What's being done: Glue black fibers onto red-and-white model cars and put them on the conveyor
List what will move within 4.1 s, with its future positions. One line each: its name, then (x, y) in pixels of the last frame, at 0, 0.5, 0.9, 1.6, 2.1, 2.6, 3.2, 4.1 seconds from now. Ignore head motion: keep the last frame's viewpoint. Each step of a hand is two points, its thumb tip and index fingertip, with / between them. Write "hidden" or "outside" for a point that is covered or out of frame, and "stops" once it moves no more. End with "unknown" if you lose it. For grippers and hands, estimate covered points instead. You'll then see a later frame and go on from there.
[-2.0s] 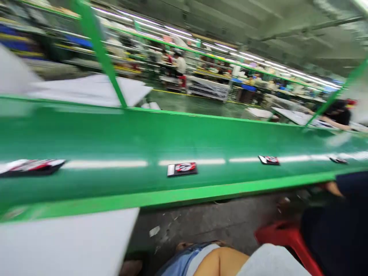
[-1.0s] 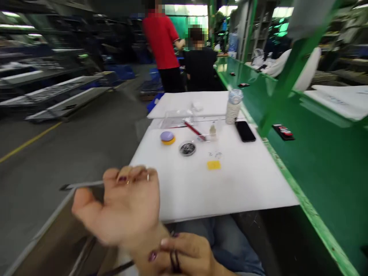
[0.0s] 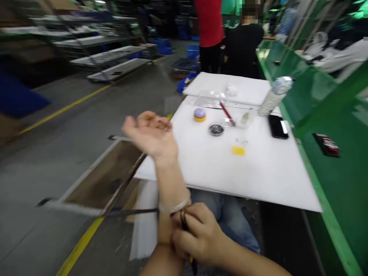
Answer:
red-and-white model car on black base: (327, 144) (327, 146) (339, 154) (231, 179) (231, 179) (230, 178) (230, 177) (233, 169)
black tweezers with yellow tape: (187, 238) hidden hidden (273, 141) (267, 118) (265, 175) (268, 173) (280, 113)
glue needle with dark ball head: hidden (249, 110) (249, 110) (249, 110) (250, 136) (251, 169) (253, 170) (245, 108)
left hand: (121, 125)/(147, 123) (223, 160)/(223, 159) (226, 172)/(227, 159) (224, 202)/(227, 162) (226, 203)/(228, 160) (228, 201)/(229, 160) (229, 200)/(229, 161) (235, 186)/(232, 155)
right hand: (178, 237)/(182, 238) (340, 149)/(345, 151) (343, 156)/(362, 161) (261, 129)/(256, 132) (259, 108)/(263, 115) (252, 160)/(256, 172) (257, 157)/(261, 170) (285, 92)/(260, 108)

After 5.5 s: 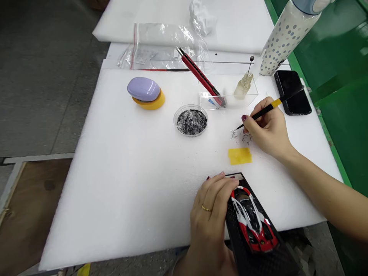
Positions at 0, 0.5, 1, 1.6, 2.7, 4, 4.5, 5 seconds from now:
red-and-white model car on black base: (252, 219) (252, 220) (253, 225) stops
black tweezers with yellow tape: (270, 107) (269, 118) (289, 123) (289, 158) (318, 236) (309, 235) stops
left hand: (236, 205)/(238, 183) (236, 206)/(237, 183) (238, 210)/(239, 184) (271, 270)/(238, 184) outside/(239, 186) (259, 252)/(238, 186) (256, 245)/(239, 187) (262, 257)/(240, 187)
right hand: (241, 118)/(254, 117) (237, 129)/(247, 129) (260, 132)/(266, 133) (252, 163)/(267, 164) (288, 220)/(298, 231) (283, 220)/(298, 233) (284, 221)/(299, 234) (281, 220)/(299, 234)

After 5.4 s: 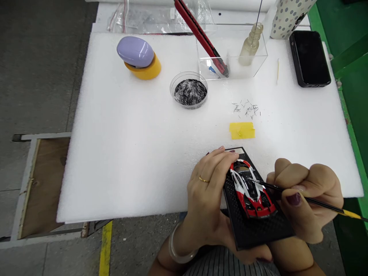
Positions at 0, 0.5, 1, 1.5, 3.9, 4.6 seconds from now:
red-and-white model car on black base: (252, 194) (253, 194) (273, 188) (298, 163) outside outside
red-and-white model car on black base: hidden hidden outside outside outside (233, 202)
black tweezers with yellow tape: (313, 202) (318, 196) (358, 234) outside hidden (285, 244)
left hand: (257, 218)/(240, 157) (257, 218)/(239, 158) (310, 229)/(269, 167) (285, 200)/(256, 152) (227, 166)/(230, 154) (238, 211)/(214, 158)
right hand: (282, 188)/(299, 201) (302, 185)/(311, 193) (306, 209)/(315, 206) (336, 180)/(353, 186) outside (248, 215)/(262, 216)

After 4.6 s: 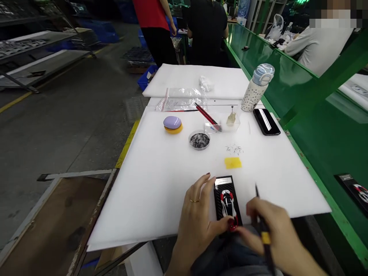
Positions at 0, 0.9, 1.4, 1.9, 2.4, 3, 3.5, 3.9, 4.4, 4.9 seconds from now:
red-and-white model car on black base: (228, 204) (229, 200) (228, 200) (229, 200) (231, 201) (233, 193) (231, 191) (232, 196) (231, 189) (231, 188)
black tweezers with yellow tape: (264, 232) (283, 186) (273, 193) (294, 181) (249, 111) (268, 128) (249, 123) (248, 126) (249, 126) (252, 125)
glue needle with dark ball head: (232, 110) (253, 187) (251, 187) (256, 169) (237, 106) (235, 110) stops
left hand: (232, 214)/(215, 177) (232, 231)/(224, 179) (230, 231)/(224, 179) (234, 232)/(223, 181) (237, 241)/(224, 184) (249, 221)/(225, 175) (236, 207)/(223, 176) (218, 192)/(223, 176) (236, 213)/(223, 176) (239, 222)/(223, 175)
right hand: (239, 218)/(248, 216) (260, 167)/(271, 180) (253, 177)/(262, 189) (273, 156)/(277, 168) (237, 100)/(241, 105) (244, 121)/(238, 119) (233, 132)/(240, 131) (232, 136)/(238, 135) (232, 135)/(240, 135) (236, 134)/(242, 134)

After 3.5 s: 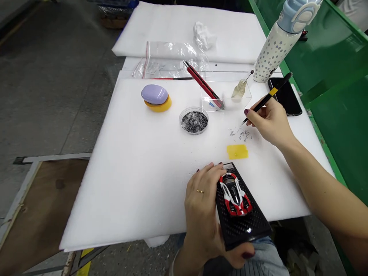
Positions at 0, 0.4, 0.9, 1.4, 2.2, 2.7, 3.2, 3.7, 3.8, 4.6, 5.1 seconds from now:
black tweezers with yellow tape: (267, 98) (264, 103) (266, 103) (269, 102) (270, 103) (268, 105) (270, 120) (263, 121) stops
left hand: (246, 224)/(226, 172) (219, 193)/(226, 172) (246, 237)/(226, 173) (251, 255)/(226, 172) (250, 259)/(226, 172) (254, 257)/(226, 171) (241, 221)/(226, 173) (257, 259)/(226, 172) (256, 265)/(226, 173) (262, 269)/(227, 172) (263, 275)/(227, 173)
right hand: (242, 112)/(252, 110) (239, 117)/(248, 116) (239, 116)/(250, 116) (245, 114)/(252, 115) (252, 118)/(256, 116) (240, 121)/(252, 119) (236, 130)/(248, 131) (236, 131)/(245, 133) (236, 130)/(247, 132) (239, 130)/(249, 132) (241, 131)/(251, 134)

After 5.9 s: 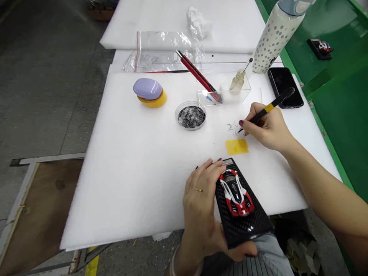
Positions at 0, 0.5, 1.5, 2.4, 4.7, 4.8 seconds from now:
black tweezers with yellow tape: (266, 110) (284, 144) (278, 142) (286, 187) hidden (282, 189)
left hand: (262, 267)/(226, 167) (268, 259)/(232, 173) (259, 262)/(231, 175) (247, 241)/(223, 173) (268, 261)/(225, 173) (262, 252)/(225, 173)
right hand: (239, 124)/(250, 126) (241, 156)/(253, 157) (243, 150)/(252, 148) (263, 181)/(268, 188) unknown

